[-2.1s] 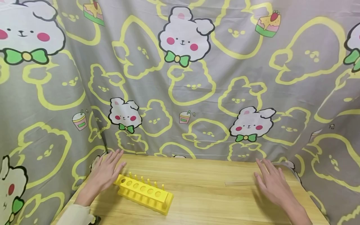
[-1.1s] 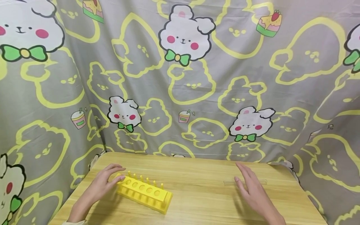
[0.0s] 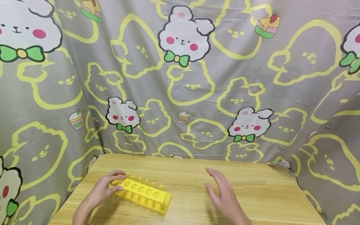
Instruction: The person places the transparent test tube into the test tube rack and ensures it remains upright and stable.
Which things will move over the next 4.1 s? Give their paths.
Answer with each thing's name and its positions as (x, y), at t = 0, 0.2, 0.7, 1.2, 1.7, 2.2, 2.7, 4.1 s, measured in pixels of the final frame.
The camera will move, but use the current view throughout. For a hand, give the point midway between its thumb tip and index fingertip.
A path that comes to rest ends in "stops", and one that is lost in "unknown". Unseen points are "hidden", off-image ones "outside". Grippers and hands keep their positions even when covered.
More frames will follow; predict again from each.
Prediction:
yellow test tube rack: (142, 194) (142, 194) (142, 194) (142, 194) (143, 193) (141, 193) (142, 193) (159, 191)
left hand: (124, 185) (125, 185) (125, 186) (125, 185) (125, 185) (125, 185) (126, 186) (144, 187)
right hand: (206, 177) (200, 179) (183, 186) (165, 193) (157, 196) (155, 197) (156, 198) (177, 191)

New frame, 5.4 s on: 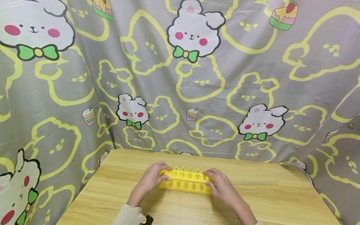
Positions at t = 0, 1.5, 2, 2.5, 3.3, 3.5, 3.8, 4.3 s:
yellow test tube rack: (186, 181) (194, 173) stops
left hand: (171, 176) (180, 169) (181, 169) unknown
right hand: (205, 180) (212, 172) (213, 172) (214, 170) (230, 166) (234, 167) (239, 169) (244, 176)

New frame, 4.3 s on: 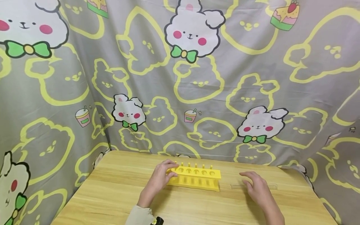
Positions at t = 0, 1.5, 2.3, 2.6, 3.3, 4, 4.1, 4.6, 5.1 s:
transparent test tube: (254, 187) (254, 187) (255, 183) (256, 181) (253, 175) (250, 174) (249, 174) (249, 173) (245, 171)
right hand: (244, 180) (245, 189) (248, 184) (250, 179) (249, 172) (248, 168) (248, 168) (251, 164) (248, 163)

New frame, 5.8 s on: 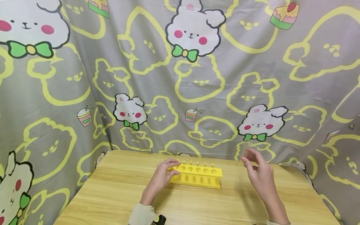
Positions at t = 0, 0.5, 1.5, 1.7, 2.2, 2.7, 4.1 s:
transparent test tube: (242, 162) (236, 157) (224, 152) (224, 153) (223, 153) (220, 153) (209, 152)
right hand: (246, 156) (239, 150) (228, 150) (227, 150) (225, 150) (222, 150) (211, 148)

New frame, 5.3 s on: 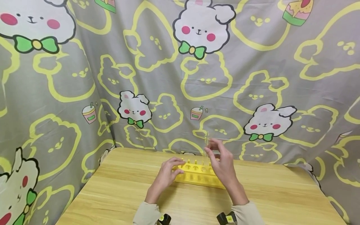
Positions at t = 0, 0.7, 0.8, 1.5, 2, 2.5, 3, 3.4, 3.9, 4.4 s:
transparent test tube: (205, 150) (203, 150) (203, 150) (201, 149) (199, 150) (198, 150) (197, 152) (197, 155) (197, 158) (197, 160)
right hand: (207, 146) (204, 146) (204, 146) (201, 146) (200, 146) (198, 146) (198, 147) (197, 150) (197, 153) (197, 154)

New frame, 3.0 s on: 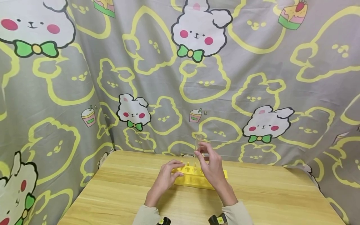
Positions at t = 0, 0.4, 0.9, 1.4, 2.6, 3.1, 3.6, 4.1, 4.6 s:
transparent test tube: (196, 154) (196, 157) (196, 160) (196, 162) (196, 165) stops
right hand: (197, 149) (196, 152) (196, 154) (196, 156) (196, 158) stops

